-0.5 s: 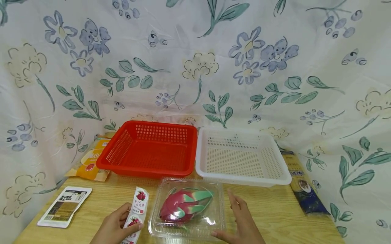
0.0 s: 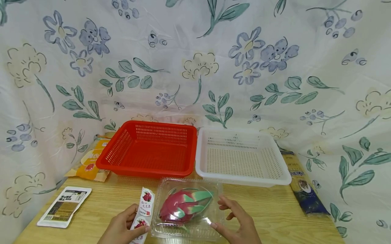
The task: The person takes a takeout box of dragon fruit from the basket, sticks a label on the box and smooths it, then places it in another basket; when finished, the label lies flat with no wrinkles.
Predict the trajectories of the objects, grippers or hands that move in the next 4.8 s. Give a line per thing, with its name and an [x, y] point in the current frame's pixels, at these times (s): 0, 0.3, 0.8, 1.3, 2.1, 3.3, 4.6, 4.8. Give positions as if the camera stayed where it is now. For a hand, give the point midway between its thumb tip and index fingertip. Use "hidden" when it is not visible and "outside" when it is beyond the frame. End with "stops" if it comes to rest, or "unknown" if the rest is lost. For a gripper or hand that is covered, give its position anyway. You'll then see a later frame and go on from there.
dragon fruit label sticker: [146, 203] [148, 203] [165, 210] [174, 212] [183, 219] hidden [186, 213] [186, 212]
white label backing strip: [144, 216] [146, 217] [162, 223] [170, 226] [180, 231] [182, 239] [185, 232] [185, 230]
left hand: [145, 218] [148, 220] [162, 229] [169, 232] [177, 240] outside outside outside
right hand: [211, 209] [206, 211] [194, 221] [185, 228] [177, 228] [176, 242] [187, 224] [191, 222]

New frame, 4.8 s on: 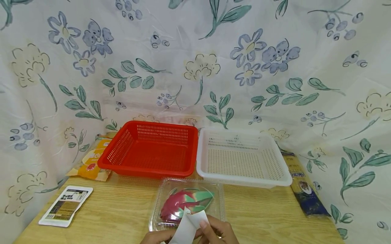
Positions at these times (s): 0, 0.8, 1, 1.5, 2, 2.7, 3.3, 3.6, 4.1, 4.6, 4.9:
dragon fruit label sticker: [188, 212] [202, 194] [200, 192] [195, 189] [193, 194] [194, 197] stops
white label backing strip: [186, 229] [168, 229] [161, 223] [156, 223] [149, 218] [140, 213] [135, 212] [133, 212] [135, 214] [133, 219] [133, 220]
left hand: [175, 243] [162, 236] [160, 231] [156, 227] [149, 219] [139, 206] [134, 204] [133, 205] [135, 207] [133, 211] [130, 214]
right hand: [192, 221] [200, 195] [197, 194] [192, 190] [188, 196] [186, 200] [188, 202] [190, 195] [187, 199] [182, 212] [181, 220]

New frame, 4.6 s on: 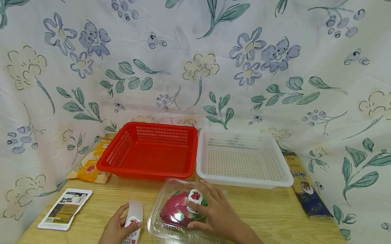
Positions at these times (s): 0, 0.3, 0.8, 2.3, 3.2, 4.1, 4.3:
left hand: [133, 213] [130, 216] [129, 209] [156, 206] [159, 210] stops
right hand: [182, 215] [181, 223] [191, 216] [217, 220] [216, 224] stops

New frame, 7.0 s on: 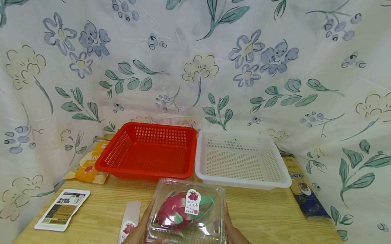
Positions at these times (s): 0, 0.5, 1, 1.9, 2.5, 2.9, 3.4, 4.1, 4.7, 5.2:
clear plastic box of dragon fruit: [186, 213] [186, 213] [187, 210] [188, 209] [188, 207] [188, 207] [189, 207] [190, 205] stops
dragon fruit label sticker: [192, 202] [192, 201] [193, 199] [194, 198] [194, 196] [194, 196] [195, 196] [197, 194] [196, 193] [195, 191]
left hand: [158, 215] [156, 215] [156, 214] [156, 214] [157, 212] [157, 212] [157, 211] [158, 210] [158, 209] [158, 207]
right hand: [215, 224] [216, 222] [217, 217] [216, 216] [216, 215] [215, 213] [214, 212] [217, 210] stops

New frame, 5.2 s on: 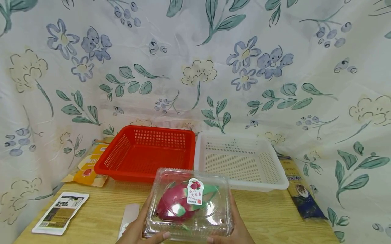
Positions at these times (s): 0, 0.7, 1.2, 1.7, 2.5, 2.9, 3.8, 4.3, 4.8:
clear plastic box of dragon fruit: [189, 203] [188, 200] [189, 198] [190, 194] [191, 189] [192, 189] [197, 184] [199, 182] [202, 180]
dragon fruit label sticker: [195, 191] [194, 187] [194, 185] [196, 181] [196, 176] [197, 176] [201, 172] [203, 170] [206, 167]
left hand: [158, 207] [157, 204] [159, 201] [160, 197] [161, 193] [162, 193] [167, 188] [170, 185] [172, 183]
right hand: [215, 209] [214, 205] [214, 202] [216, 198] [217, 192] [217, 192] [220, 188] [222, 185] [225, 183]

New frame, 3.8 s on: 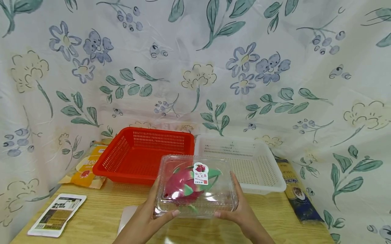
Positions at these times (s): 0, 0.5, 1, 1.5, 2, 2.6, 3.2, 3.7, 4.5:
clear plastic box of dragon fruit: [196, 186] [198, 183] [201, 181] [204, 178] [205, 176] [206, 175] [208, 173] [211, 169] [217, 166]
dragon fruit label sticker: [201, 174] [202, 171] [206, 169] [209, 166] [210, 165] [209, 164] [212, 162] [215, 159] [221, 157]
left hand: [167, 190] [170, 186] [172, 184] [174, 182] [175, 180] [176, 179] [179, 176] [179, 174] [185, 173]
right hand: [220, 189] [221, 187] [224, 184] [226, 182] [228, 180] [228, 179] [229, 178] [232, 175] [238, 172]

